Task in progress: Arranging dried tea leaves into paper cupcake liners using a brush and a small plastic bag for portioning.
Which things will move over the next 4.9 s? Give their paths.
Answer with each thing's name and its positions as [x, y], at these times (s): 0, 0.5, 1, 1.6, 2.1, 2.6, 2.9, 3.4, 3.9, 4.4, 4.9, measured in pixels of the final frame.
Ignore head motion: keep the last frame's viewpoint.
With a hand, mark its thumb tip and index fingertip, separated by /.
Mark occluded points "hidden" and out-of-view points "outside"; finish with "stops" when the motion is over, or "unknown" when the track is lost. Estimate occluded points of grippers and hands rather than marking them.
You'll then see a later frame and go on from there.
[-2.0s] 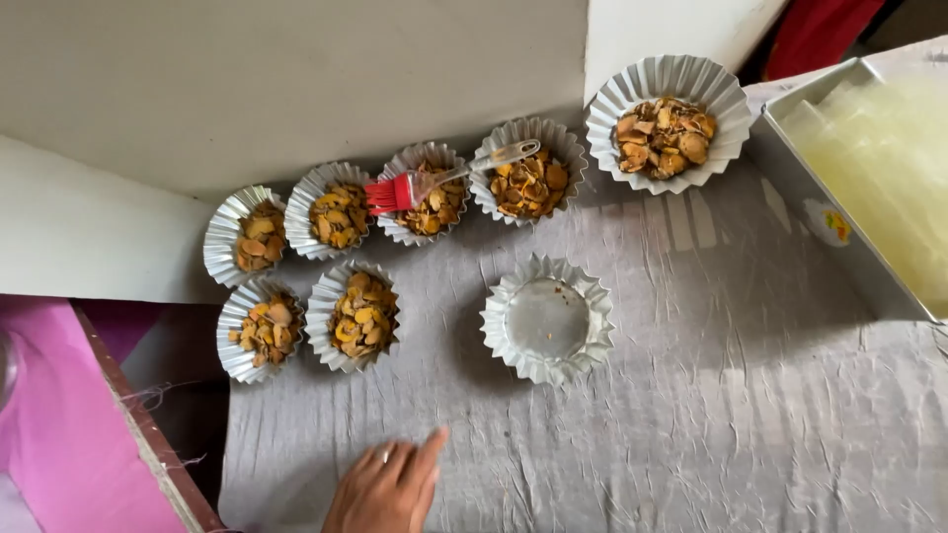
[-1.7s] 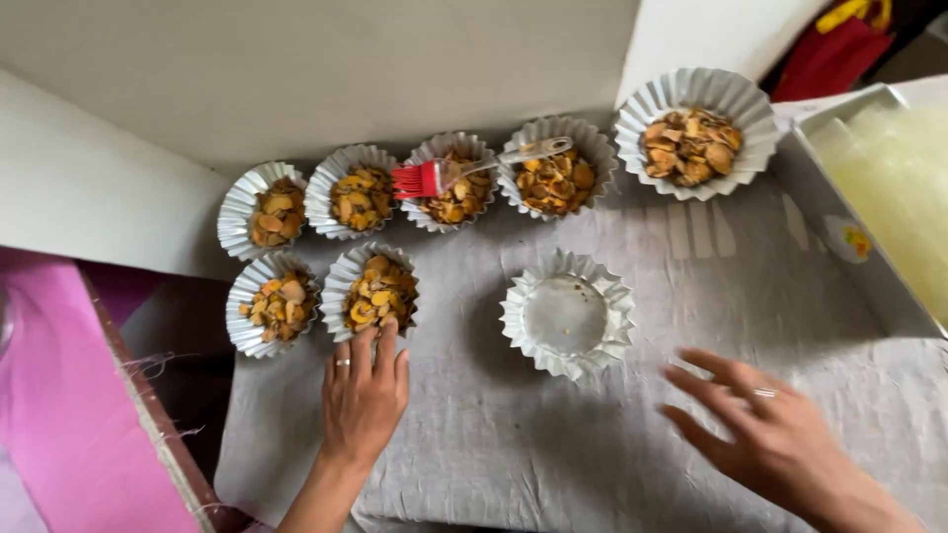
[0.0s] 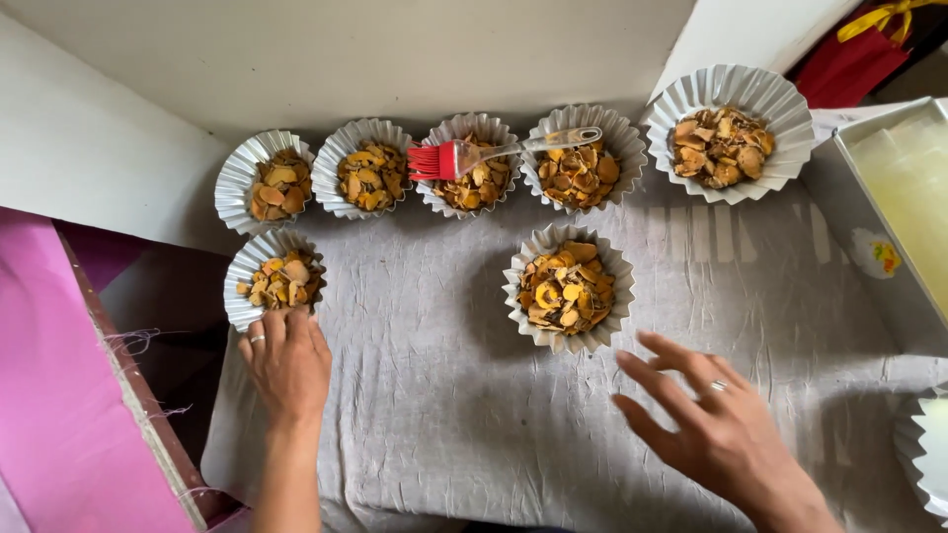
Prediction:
fluted metal tin, initially empty: [926, 452] [926, 452] [926, 452] [926, 452] [935, 458] [766, 341] [729, 276] stops
fluted metal tin of dried slices: [567, 289] [621, 287] [617, 277] [571, 281] stops
fluted metal tin of dried slices: [274, 281] [451, 285] [450, 278] [436, 276] stops
red silicone brush with clear handle: [486, 152] [486, 152] [486, 152] [486, 152] [486, 152] [486, 152] [486, 152] [492, 157] [411, 263] [517, 309] [461, 306]
left hand: [310, 319]/[304, 312] [461, 336]/[461, 324] [466, 327]/[470, 316] [526, 334]/[535, 300] [517, 336]/[517, 314] [481, 321]/[518, 297] [498, 306]/[522, 265] [492, 163]/[487, 148] [455, 268]/[448, 254] [567, 300]/[552, 279] [519, 293]/[504, 273]
right hand: [619, 400]/[622, 363] [629, 362]/[644, 333] [639, 358]/[645, 322] [632, 376]/[632, 340] [875, 476]/[934, 448] [744, 427]/[738, 403] [740, 358]/[717, 320] [693, 345]/[683, 307] [574, 275]/[580, 273] [608, 273]/[597, 259] [720, 268]/[706, 262]

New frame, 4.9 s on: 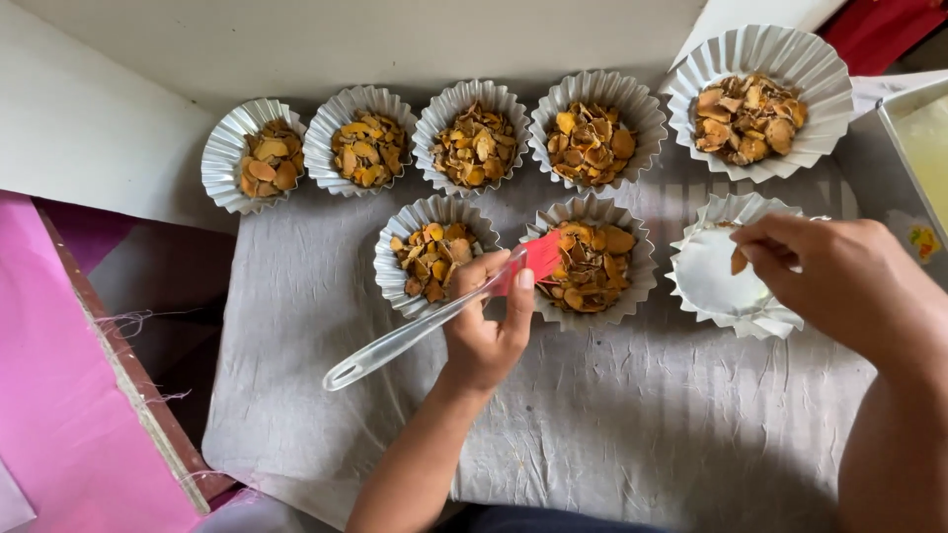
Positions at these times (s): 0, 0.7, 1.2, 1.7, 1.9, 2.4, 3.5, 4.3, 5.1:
red silicone brush with clear handle: [467, 298] [448, 306] [518, 337] [465, 311] [477, 315] [483, 313] [511, 320] [477, 316] [462, 318]
round orange dried slice: hidden hidden [600, 248] [720, 268] stops
yellow dried slice: hidden hidden hidden hidden hidden hidden [598, 247] [717, 298] [717, 298]
left hand: [529, 282]/[513, 260] [501, 275]/[481, 252] [567, 303]/[565, 282] [520, 280]/[498, 254] [527, 285]/[507, 258] [541, 284]/[532, 262] [561, 294]/[551, 275] [530, 278]/[515, 255] [517, 284]/[497, 258]
right hand: [745, 252]/[730, 245] [558, 282]/[569, 264] [615, 256]/[621, 250] [685, 285]/[691, 246] [588, 274]/[596, 261] [625, 273]/[623, 269] [596, 262]/[596, 247] [606, 243]/[604, 236] [728, 278]/[729, 269]

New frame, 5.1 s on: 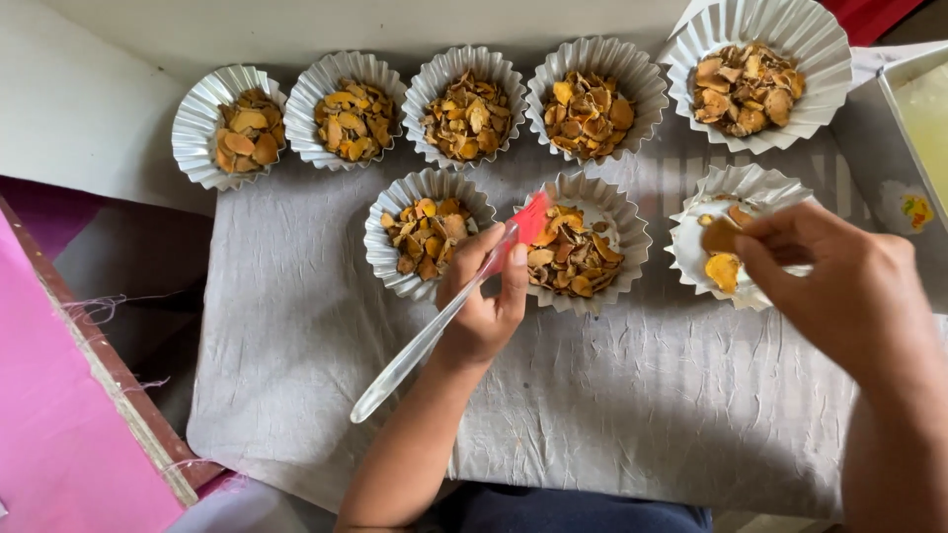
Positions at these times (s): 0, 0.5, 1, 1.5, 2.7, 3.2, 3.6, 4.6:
red silicone brush with clear handle: [465, 292] [466, 290] [524, 295] [466, 287] [470, 283] [479, 288] [497, 304] [471, 289]
oval tan dried slice: [721, 235] [740, 257] stops
left hand: [521, 257]/[501, 230] [520, 247]/[500, 223] [568, 263]/[558, 239] [518, 253]/[494, 227] [529, 253]/[508, 224] [538, 249]/[520, 224] [556, 263]/[540, 238] [527, 249]/[507, 224]
right hand: [734, 251]/[735, 242] [556, 233]/[569, 222] [607, 221]/[598, 214] [664, 239]/[659, 204] [727, 244]/[739, 219] [596, 254]/[605, 250] [604, 247]/[606, 236] [565, 241]/[575, 234]

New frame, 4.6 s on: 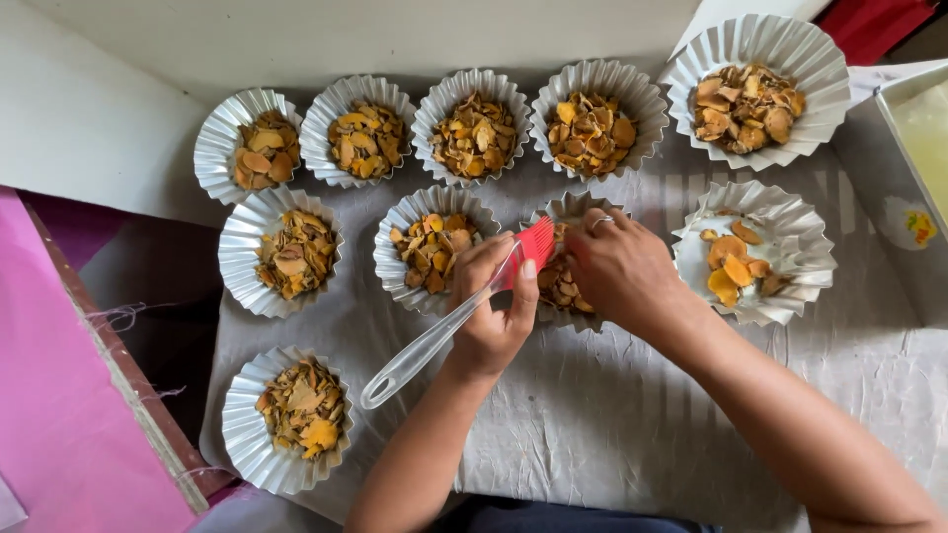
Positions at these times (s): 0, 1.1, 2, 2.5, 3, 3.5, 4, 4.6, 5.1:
left hand: [528, 262]/[508, 238] [532, 275]/[508, 252] [538, 284]/[517, 256] [529, 272]/[507, 242] [531, 261]/[513, 239] [546, 276]/[526, 246] [545, 283]/[530, 257] [549, 274]/[530, 247] [532, 263]/[514, 238]
right hand: [568, 254]/[578, 247] [754, 269]/[759, 257] [587, 270]/[583, 242] [733, 281]/[740, 225] [579, 292]/[586, 269] [599, 239]/[594, 230] [607, 233]/[602, 229] [750, 263]/[743, 225] [584, 265]/[598, 252]

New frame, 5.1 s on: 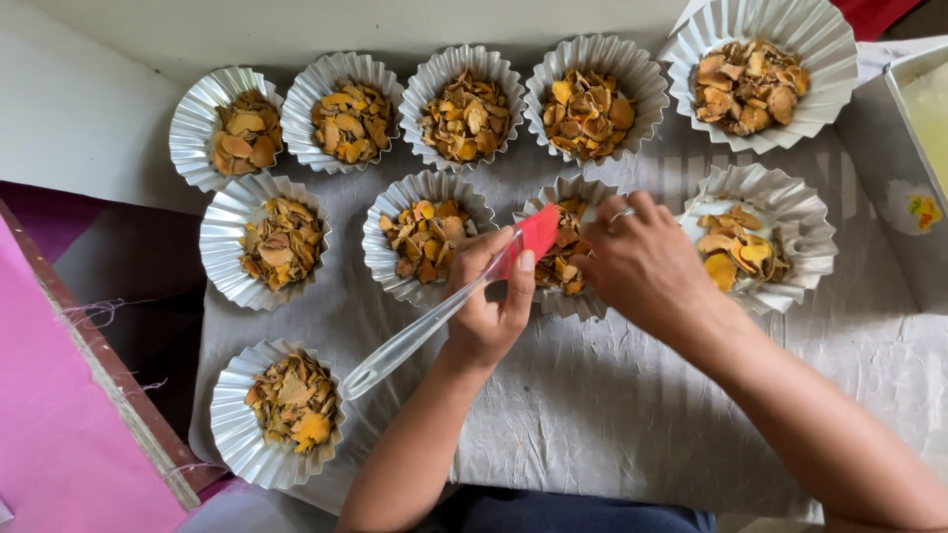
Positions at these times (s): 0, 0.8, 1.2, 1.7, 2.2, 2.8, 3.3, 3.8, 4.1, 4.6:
red silicone brush with clear handle: [467, 292] [472, 307] [465, 303] [474, 311] [487, 293] [461, 291] [471, 291] [471, 307] [453, 291] [447, 293]
left hand: [527, 258]/[508, 231] [528, 260]/[510, 237] [521, 256]/[500, 233] [532, 267]/[513, 242] [551, 268]/[540, 241] [521, 260]/[500, 232] [530, 258]/[509, 229] [537, 274]/[517, 246] [520, 268]/[502, 239] [507, 262]/[484, 234]
right hand: [580, 257]/[595, 244] [760, 255]/[762, 244] [562, 288]/[557, 245] [583, 253]/[571, 228] [613, 249]/[601, 226] [644, 264]/[647, 223] [575, 255]/[577, 243] [597, 241]/[597, 225] [704, 255]/[696, 231] [612, 259]/[611, 227]

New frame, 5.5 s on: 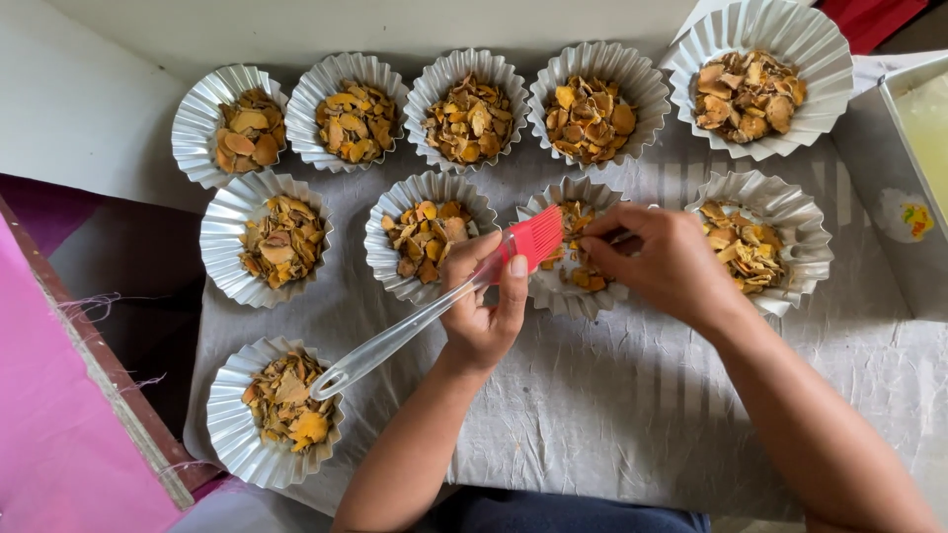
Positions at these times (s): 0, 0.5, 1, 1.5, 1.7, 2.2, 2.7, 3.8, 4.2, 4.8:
red silicone brush with clear handle: [458, 292] [461, 283] [461, 274] [483, 297] [486, 295] [486, 294] [488, 297] [482, 299] [492, 289] [493, 283]
left hand: [517, 262]/[493, 232] [524, 260]/[503, 228] [522, 257]/[503, 227] [543, 269]/[524, 239] [545, 269]/[524, 238] [545, 268]/[523, 238] [548, 270]/[526, 241] [536, 267]/[518, 240] [545, 262]/[525, 231] [548, 255]/[529, 224]
right hand: [587, 253]/[588, 241] [586, 249]/[589, 241] [752, 261]/[753, 235] [662, 239]/[644, 211] [655, 242]/[648, 223] [665, 235]/[678, 245] [662, 275]/[679, 264] [664, 274]/[667, 250] [737, 264]/[750, 243] [606, 265]/[607, 262]

